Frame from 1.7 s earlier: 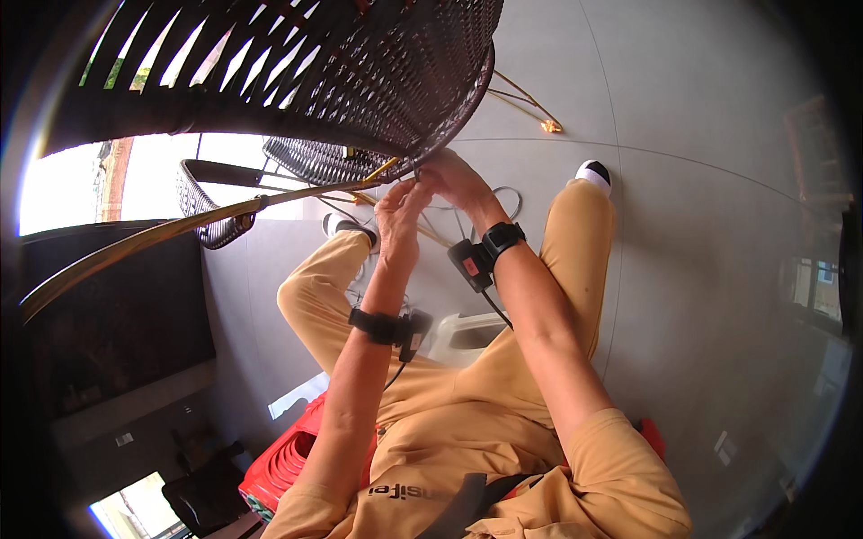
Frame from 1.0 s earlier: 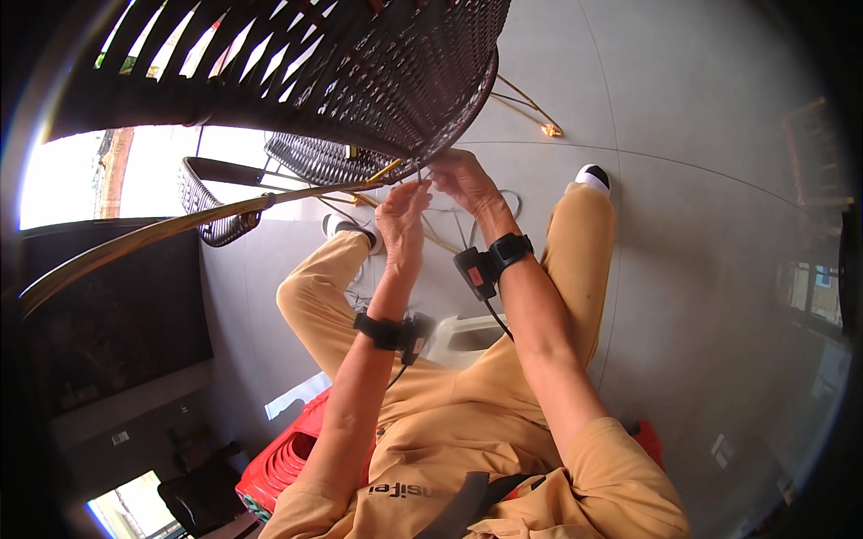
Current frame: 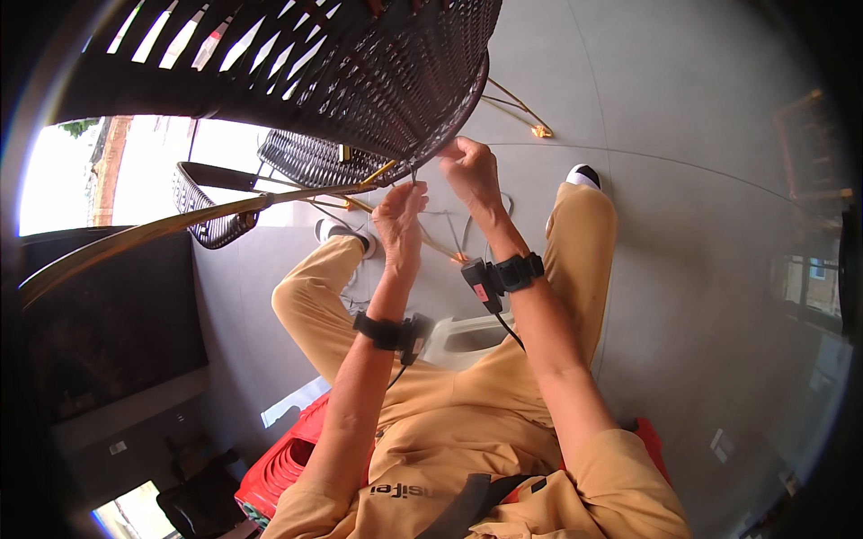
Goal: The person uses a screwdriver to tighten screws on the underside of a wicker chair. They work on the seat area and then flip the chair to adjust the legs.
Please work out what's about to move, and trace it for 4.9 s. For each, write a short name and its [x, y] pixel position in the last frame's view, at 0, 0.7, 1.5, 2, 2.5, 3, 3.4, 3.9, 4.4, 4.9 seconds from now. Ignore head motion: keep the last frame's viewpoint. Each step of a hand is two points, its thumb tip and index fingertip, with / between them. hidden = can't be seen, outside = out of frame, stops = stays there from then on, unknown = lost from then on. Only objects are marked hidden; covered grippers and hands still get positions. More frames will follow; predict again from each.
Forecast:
dark brown wicker strand: [413, 178] [410, 180] [421, 180] [422, 182] [416, 180] [417, 178] [425, 199] [426, 177] [420, 170] [413, 169]
left hand: [415, 187]/[419, 181] [417, 183]/[420, 183] [407, 177]/[415, 169] [414, 177]/[423, 174] [407, 177]/[420, 179] [412, 187]/[419, 194] [427, 213]/[432, 227] [413, 192]/[412, 185] [407, 170]/[402, 156] [402, 175]/[403, 156]
right hand: [444, 160]/[440, 150] [413, 160]/[423, 165] [429, 176]/[440, 185] [435, 173]/[437, 186] [425, 175]/[417, 181] [429, 159]/[429, 173] [417, 176]/[409, 182] [426, 175]/[425, 190] [453, 142]/[451, 177] [427, 147]/[422, 182]

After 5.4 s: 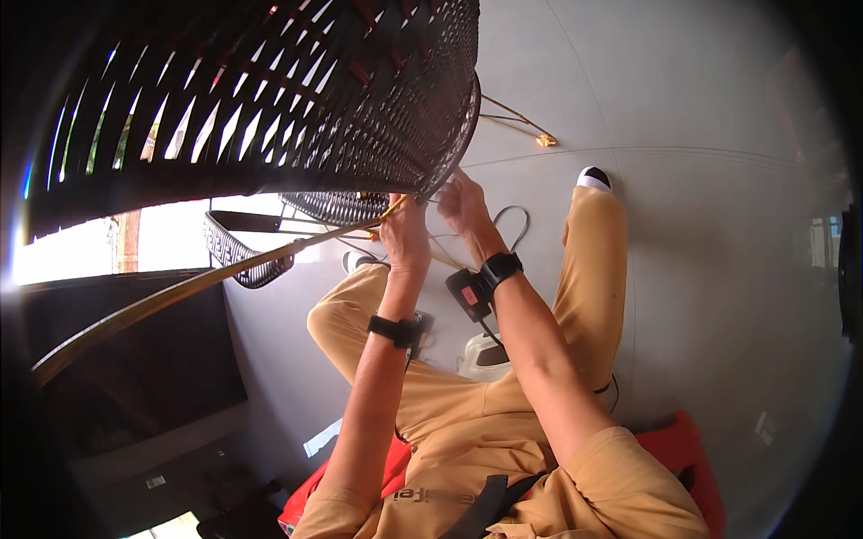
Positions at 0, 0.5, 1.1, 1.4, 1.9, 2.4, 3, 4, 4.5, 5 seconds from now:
dark brown wicker strand: [434, 201] [433, 201] [431, 208] [438, 205] [453, 206] [452, 197] [437, 201] [428, 202] [424, 201] [421, 209]
left hand: [421, 203]/[412, 190] [419, 198]/[413, 189] [420, 198]/[417, 189] [424, 211]/[421, 203] [436, 201]/[436, 198] [431, 202]/[437, 199] [429, 203]/[436, 202] [428, 202]/[429, 197] [419, 203]/[421, 197] [421, 214]/[425, 216]
right hand: [452, 164]/[454, 180] [452, 166]/[462, 191] [467, 177]/[464, 211] [479, 185]/[470, 208] [492, 220]/[488, 227] [473, 183]/[467, 185] [443, 189]/[438, 189] [423, 185]/[413, 187] stops

